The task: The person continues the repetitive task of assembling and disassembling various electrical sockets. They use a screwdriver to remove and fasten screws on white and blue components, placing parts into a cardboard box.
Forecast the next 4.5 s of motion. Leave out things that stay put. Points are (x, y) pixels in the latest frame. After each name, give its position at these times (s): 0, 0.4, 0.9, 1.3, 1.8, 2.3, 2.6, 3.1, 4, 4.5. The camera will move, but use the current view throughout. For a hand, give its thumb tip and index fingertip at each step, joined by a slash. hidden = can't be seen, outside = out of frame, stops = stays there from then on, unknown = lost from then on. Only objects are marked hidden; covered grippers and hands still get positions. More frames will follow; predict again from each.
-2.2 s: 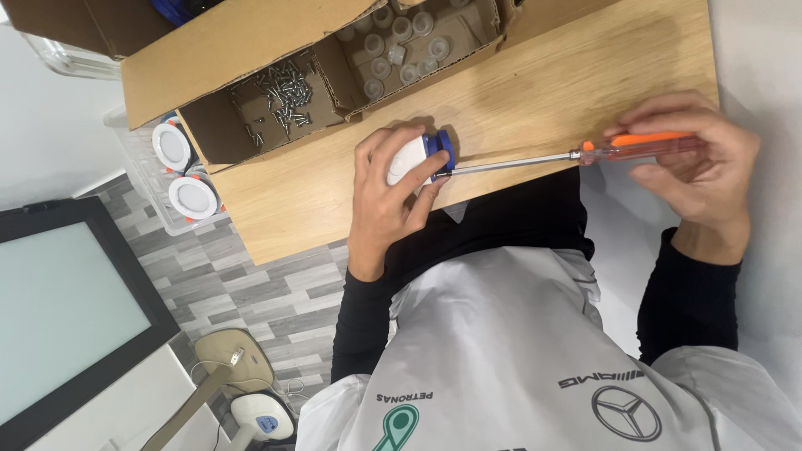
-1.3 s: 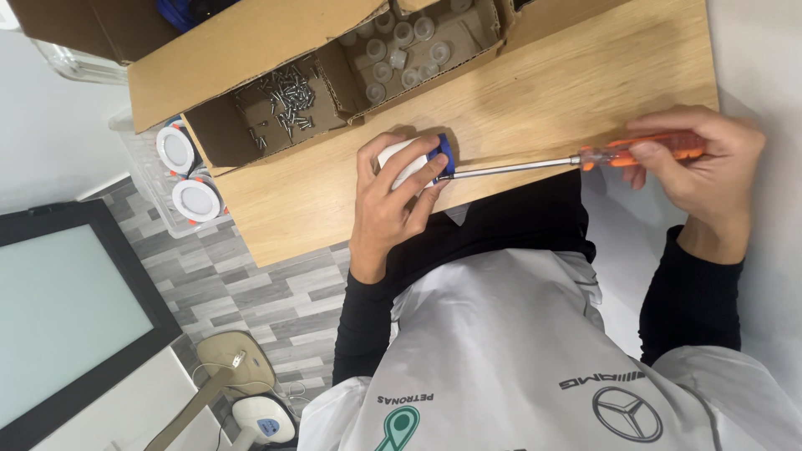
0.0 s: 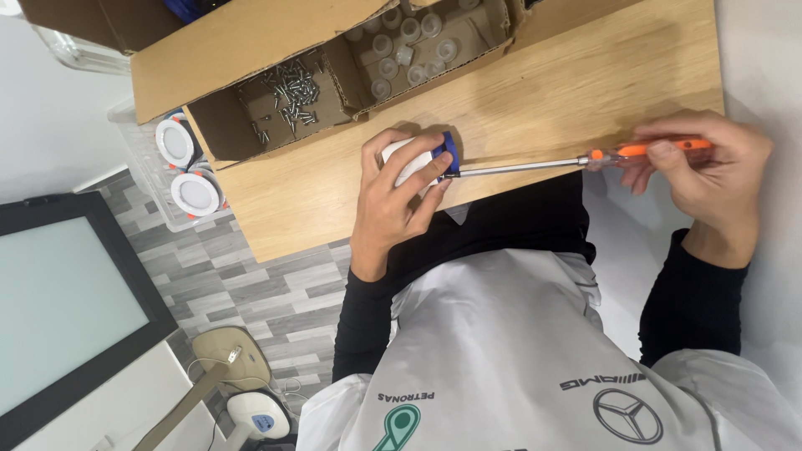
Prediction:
orange-handled screwdriver: (589, 160) (590, 155) (590, 156) (589, 154) (603, 158) (608, 159) (626, 137) (632, 110) (624, 151) (638, 153)
blue socket with flip lid: (447, 154) (449, 154) (448, 154) (449, 153) (446, 154) (438, 158) (439, 160) (439, 160) (454, 163) (462, 173)
white socket housing: (411, 163) (412, 165) (411, 165) (412, 166) (410, 166) (407, 168) (407, 172) (407, 172) (428, 175) (432, 180)
small metal screw: (444, 177) (443, 177) (443, 176) (443, 176) (445, 176) (445, 184) (338, 151) hidden hidden hidden
left hand: (445, 173)/(450, 161) (443, 174)/(449, 161) (436, 172)/(448, 160) (440, 170)/(447, 161) (447, 168)/(446, 163) (442, 187)/(442, 179) (335, 152)/(330, 158) (382, 174)/(371, 175) (470, 190)/(442, 168) (452, 191)/(464, 180)
right hand: (651, 143)/(643, 130) (632, 165)/(654, 138) (639, 152)/(652, 135) (635, 159)/(652, 116) (654, 167)/(681, 139) (673, 165)/(701, 143) (706, 155)/(731, 129) (699, 148)/(723, 115) (725, 130)/(735, 117) (738, 132)/(737, 118)

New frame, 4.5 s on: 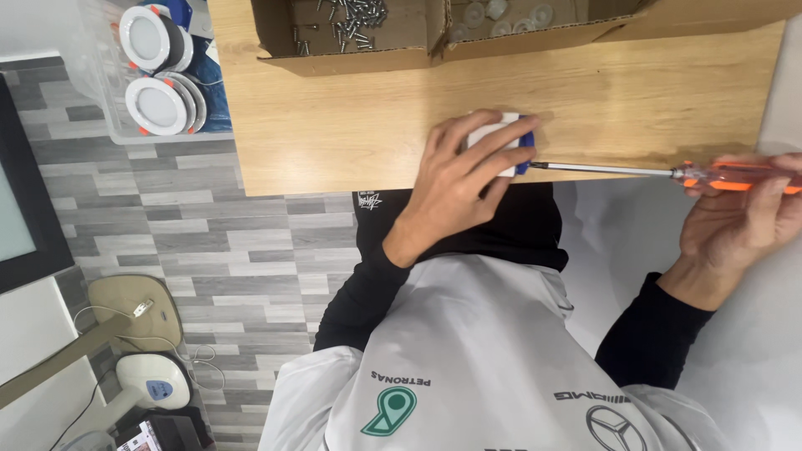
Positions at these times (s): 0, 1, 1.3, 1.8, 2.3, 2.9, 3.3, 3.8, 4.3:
orange-handled screwdriver: (673, 174) (644, 182) (639, 189) (642, 191) (635, 206) (627, 213) (628, 215) (633, 206) (634, 205)
blue socket with flip lid: (525, 145) (529, 146) (529, 153) (518, 185) (511, 199) (516, 194) (518, 191) stops
white socket housing: (494, 144) (494, 146) (495, 153) (488, 181) (481, 195) (483, 191) (484, 188) stops
small metal screw: hidden (519, 172) (520, 175) (512, 202) (505, 215) (510, 214) (511, 209) stops
left hand: (502, 164)/(531, 151) (507, 167)/(533, 160) (516, 176)/(535, 167) (501, 206)/(519, 195) (499, 217)/(512, 207) (502, 215)/(516, 207) (502, 210)/(517, 206) stops
right hand: (777, 172)/(773, 161) (718, 184)/(720, 181) (688, 210)/(707, 194) (692, 210)/(721, 188) (686, 219)/(687, 216) (685, 217)/(685, 214) (713, 229)/(684, 203) (684, 223)/(708, 207) (684, 220)/(707, 211)

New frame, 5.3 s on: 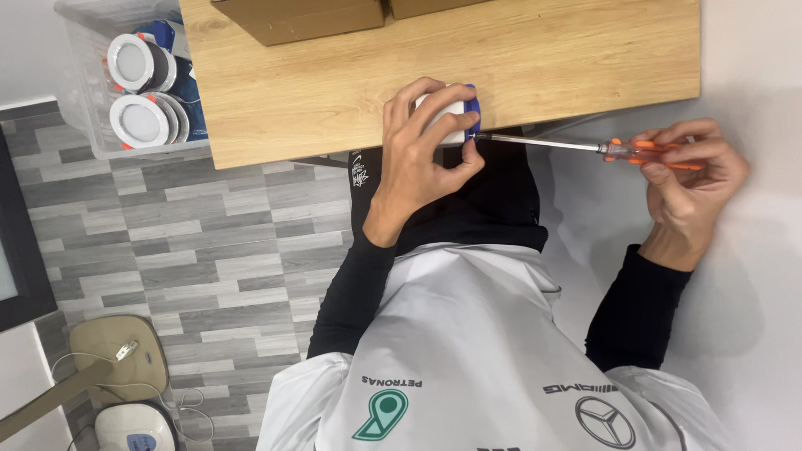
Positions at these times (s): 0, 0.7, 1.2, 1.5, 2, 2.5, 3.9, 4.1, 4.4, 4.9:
orange-handled screwdriver: (599, 148) (605, 141) (622, 120) (613, 104) (570, 86) (542, 73) (552, 78) stops
blue socket with flip lid: (471, 111) (472, 109) (471, 112) (471, 112) (469, 114) (472, 97) (478, 124) (493, 125) (472, 90) hidden
white socket housing: (442, 118) (441, 114) (440, 116) (440, 116) (448, 116) (449, 104) (455, 98) stops
black rubber gasket: hidden hidden hidden hidden hidden hidden (501, 128) (516, 128) (541, 91) hidden
left hand: (469, 137)/(472, 126) (486, 129)/(480, 123) (446, 75)/(437, 75) outside (488, 174)/(488, 78) (488, 136)/(498, 64) (498, 183)/(502, 99) (514, 185)/(515, 101) (498, 158)/(478, 58) unknown
right hand: (646, 162)/(667, 161) (649, 155)/(677, 164) (668, 143)/(689, 152) (652, 128)/(672, 137) (612, 99)/(630, 86) (569, 92)/(589, 74) (517, 112)/(512, 90) (525, 106)/(524, 96) (584, 84)/(586, 81) outside

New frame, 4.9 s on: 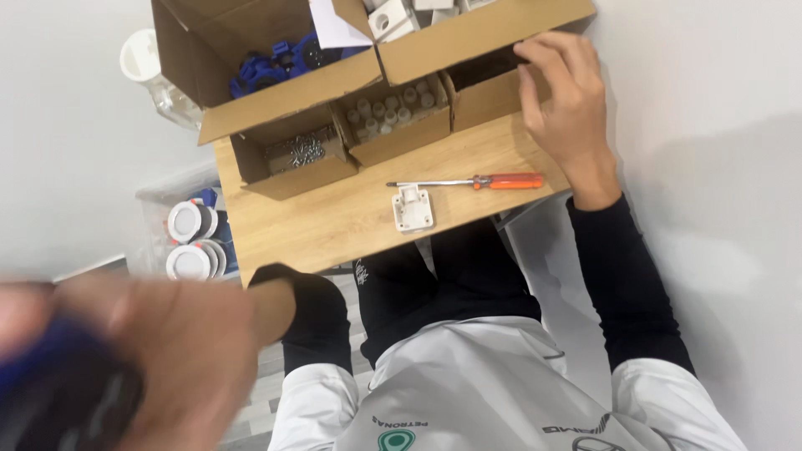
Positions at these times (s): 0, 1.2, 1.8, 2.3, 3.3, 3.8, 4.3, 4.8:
orange-handled screwdriver: (470, 183) hidden (372, 9) (361, 0) (352, 5) (339, 8) (341, 31) (352, 39)
blue socket with flip lid: (63, 382) outside outside outside outside outside (181, 3) (144, 15)
left hand: outside/(97, 136) outside outside outside outside outside outside outside
right hand: (529, 91)/(522, 85) (342, 109)/(354, 115) outside outside outside outside (370, 18)/(327, 15) outside/(341, 17)

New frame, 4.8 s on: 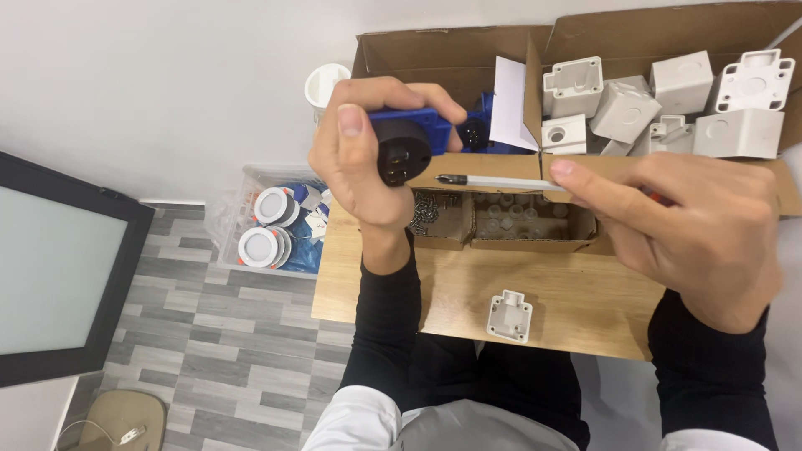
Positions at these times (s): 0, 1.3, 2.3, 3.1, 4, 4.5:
orange-handled screwdriver: (556, 187) (553, 196) (710, 136) (607, 204) (772, 129) (770, 97)
blue socket with flip lid: (406, 143) (402, 129) (516, 118) (570, 129) (554, 146) (569, 141)
left hand: (354, 111)/(413, 109) (355, 118)/(406, 92) (558, 149)/(517, 61) (542, 179)/(599, 46) (513, 112)/(616, 86) (533, 101)/(634, 97)
right hand: (610, 156)/(562, 171) (561, 207)/(539, 174) (663, 145)/(673, 86) (557, 158)/(612, 93) (681, 150)/(611, 107) (710, 115)/(652, 82)

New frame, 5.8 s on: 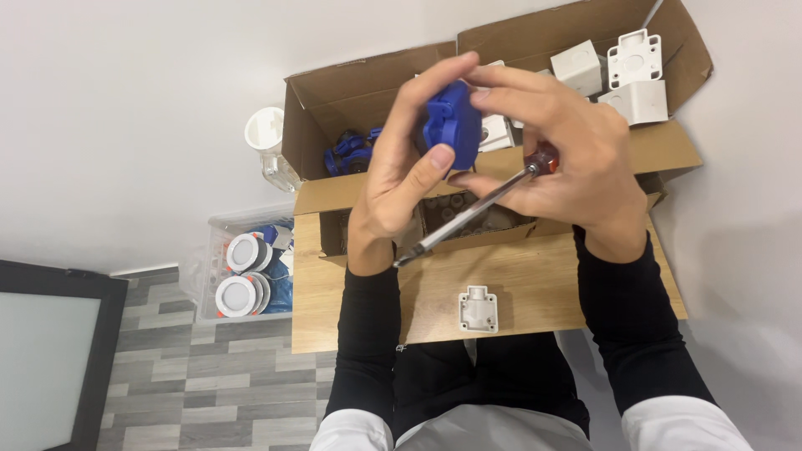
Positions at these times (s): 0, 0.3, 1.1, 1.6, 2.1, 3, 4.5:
orange-handled screwdriver: (489, 200) (558, 178) (527, 177) (550, 187) (536, 181) (561, 204) (638, 206)
blue socket with flip lid: (452, 125) (430, 121) (454, 124) (458, 118) (460, 124) (452, 136) (461, 131)
left hand: (444, 146)/(462, 64) (461, 165)/(427, 73) (465, 193)/(461, 63) (453, 154)/(445, 84) (447, 158)/(441, 72) (445, 172)/(432, 66) (459, 153)/(445, 108)
right hand: (451, 168)/(479, 103) (506, 156)/(537, 73) (497, 123)/(500, 100) (516, 136)/(514, 73) (493, 154)/(507, 101) (499, 154)/(496, 128) (522, 146)/(511, 85)

